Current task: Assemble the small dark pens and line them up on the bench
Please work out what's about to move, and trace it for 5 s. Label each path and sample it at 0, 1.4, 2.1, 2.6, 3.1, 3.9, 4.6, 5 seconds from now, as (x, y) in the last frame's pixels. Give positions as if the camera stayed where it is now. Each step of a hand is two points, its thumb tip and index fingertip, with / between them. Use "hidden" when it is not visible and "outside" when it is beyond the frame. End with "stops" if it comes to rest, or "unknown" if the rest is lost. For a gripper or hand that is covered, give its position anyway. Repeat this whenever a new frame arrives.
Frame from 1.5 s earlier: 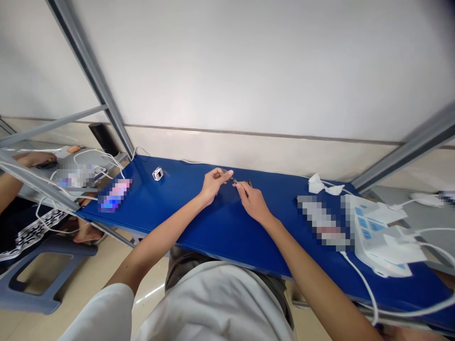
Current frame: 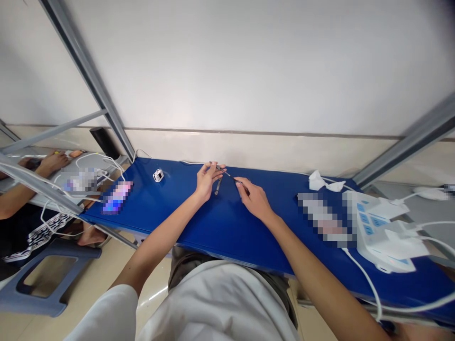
left hand: (217, 161)/(217, 165) (223, 163)/(223, 166) (228, 168)/(226, 174) (234, 174)/(234, 176) stops
right hand: (238, 184)/(233, 179) (237, 185)/(236, 183) (236, 185)/(236, 182) (237, 185)/(236, 183) (239, 184)/(239, 189) stops

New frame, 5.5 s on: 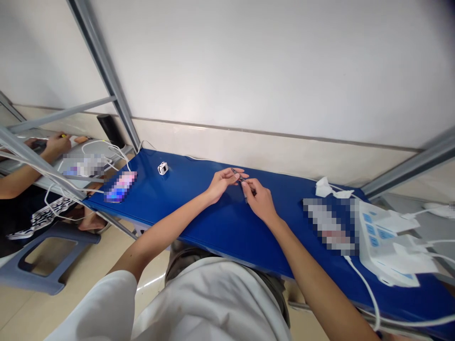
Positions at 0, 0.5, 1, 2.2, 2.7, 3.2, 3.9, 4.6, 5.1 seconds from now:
small dark pen: (241, 179) (243, 178) (253, 177) (273, 197) (272, 191) (267, 180) (260, 188) (258, 188) (257, 191)
left hand: (242, 174)/(243, 172) (237, 169)/(238, 171) (244, 175)/(242, 175) (240, 175)/(240, 177) (229, 177)/(230, 176) (247, 198)/(251, 194) (255, 210)/(253, 197) (251, 208)/(248, 193) (252, 206)/(248, 192)
right hand: (244, 183)/(242, 186) (244, 183)/(244, 187) (273, 169)/(267, 176) (289, 180)/(289, 189) (291, 169)/(285, 183) (284, 169)/(275, 174) (263, 190)/(265, 189) (258, 193)/(261, 198) (254, 192)/(262, 200)

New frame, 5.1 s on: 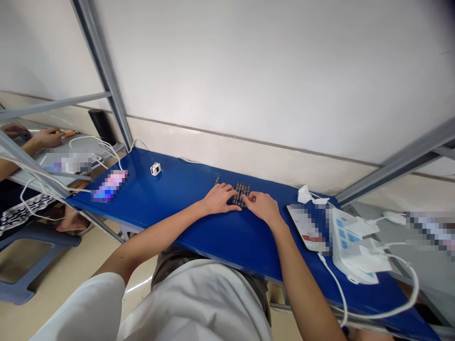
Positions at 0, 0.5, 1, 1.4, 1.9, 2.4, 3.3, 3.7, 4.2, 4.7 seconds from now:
small dark pen: (216, 183) (214, 187) (215, 184) (215, 160) (219, 165) (223, 169) (225, 176) stops
left hand: (241, 210)/(239, 195) (218, 177)/(215, 177) (218, 185)/(213, 187) (215, 158)/(217, 163) (220, 166)/(218, 161) (225, 173)/(225, 167) (219, 169)/(220, 166) (218, 167)/(217, 170) (218, 167)/(216, 170) (220, 168)/(214, 175)
right hand: (244, 196)/(250, 204) (242, 193)/(252, 204) (244, 193)/(251, 203) (244, 192)/(251, 202) (247, 185)/(254, 198) (222, 179)/(221, 178) (227, 181)/(224, 187) (226, 181)/(225, 184) stops

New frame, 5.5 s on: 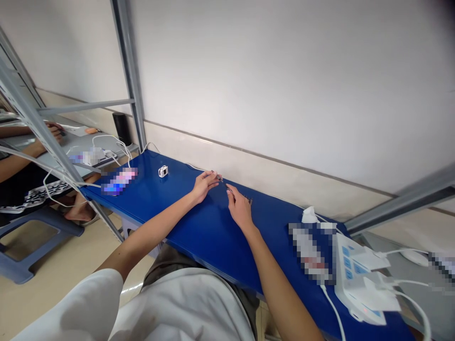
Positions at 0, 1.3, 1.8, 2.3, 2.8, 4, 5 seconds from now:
left hand: (218, 172)/(215, 176) (221, 174)/(220, 176) (213, 168)/(213, 169) (226, 180)/(224, 180) (227, 181)/(227, 180) (227, 182)/(227, 181) (225, 178)/(228, 180)
right hand: (229, 191)/(226, 185) (228, 191)/(228, 186) (228, 190)/(227, 190) (229, 190)/(227, 190) (229, 190)/(229, 193) (229, 190)/(228, 194) (229, 190)/(226, 196)

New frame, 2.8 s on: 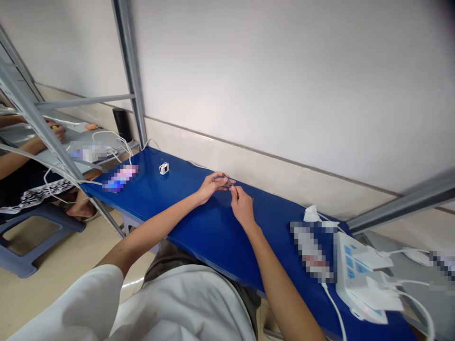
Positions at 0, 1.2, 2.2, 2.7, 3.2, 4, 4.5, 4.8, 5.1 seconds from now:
small dark pen: (230, 183) (229, 183) (228, 185) (229, 185) (256, 189) (264, 198) (264, 196) (266, 189) (258, 184)
left hand: (229, 179)/(228, 178) (229, 180)/(229, 179) (227, 176)/(230, 178) (226, 174)/(229, 177) (217, 171)/(221, 172) (214, 182)/(219, 178) stops
right hand: (231, 188)/(230, 190) (230, 188)/(229, 192) (231, 187)/(228, 194) (229, 187)/(230, 192) (263, 178)/(256, 188) (276, 186)/(270, 200) (277, 182)/(267, 198) (283, 184)/(268, 187) (260, 180)/(257, 181)

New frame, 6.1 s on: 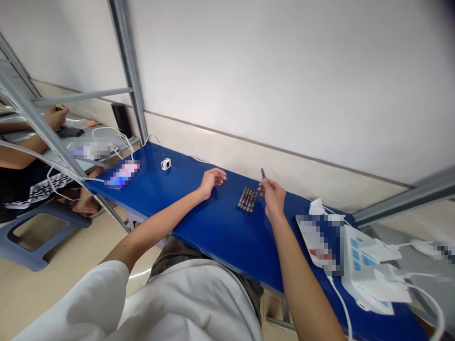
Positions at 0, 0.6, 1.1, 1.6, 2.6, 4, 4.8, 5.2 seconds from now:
small dark pen: (264, 181) (263, 201) (257, 203) stops
small dark pen: (242, 197) (242, 197) (242, 197) (242, 197) (242, 197) (242, 197) (237, 189) (227, 198)
left hand: (220, 176)/(224, 174) (222, 178)/(227, 177) (223, 179)/(228, 177) (224, 179)/(228, 177) (222, 171)/(225, 172) (225, 171)/(226, 173) (233, 194)/(235, 192) (232, 181)/(231, 178)
right hand: (262, 176)/(263, 180) (261, 196)/(265, 204) (257, 197)/(261, 205) (258, 194)/(263, 203) (281, 185)/(280, 195) (281, 184)/(282, 196) (279, 184)/(278, 195) (278, 184)/(277, 195)

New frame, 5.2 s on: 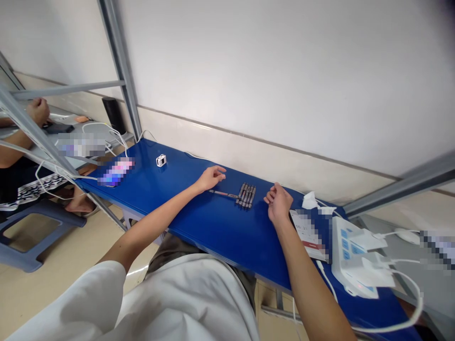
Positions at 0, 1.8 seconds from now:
small dark pen: (224, 194) (223, 170)
left hand: (229, 177)/(228, 174) (222, 162)/(228, 163)
right hand: (274, 179)/(274, 190) (221, 174)/(221, 183)

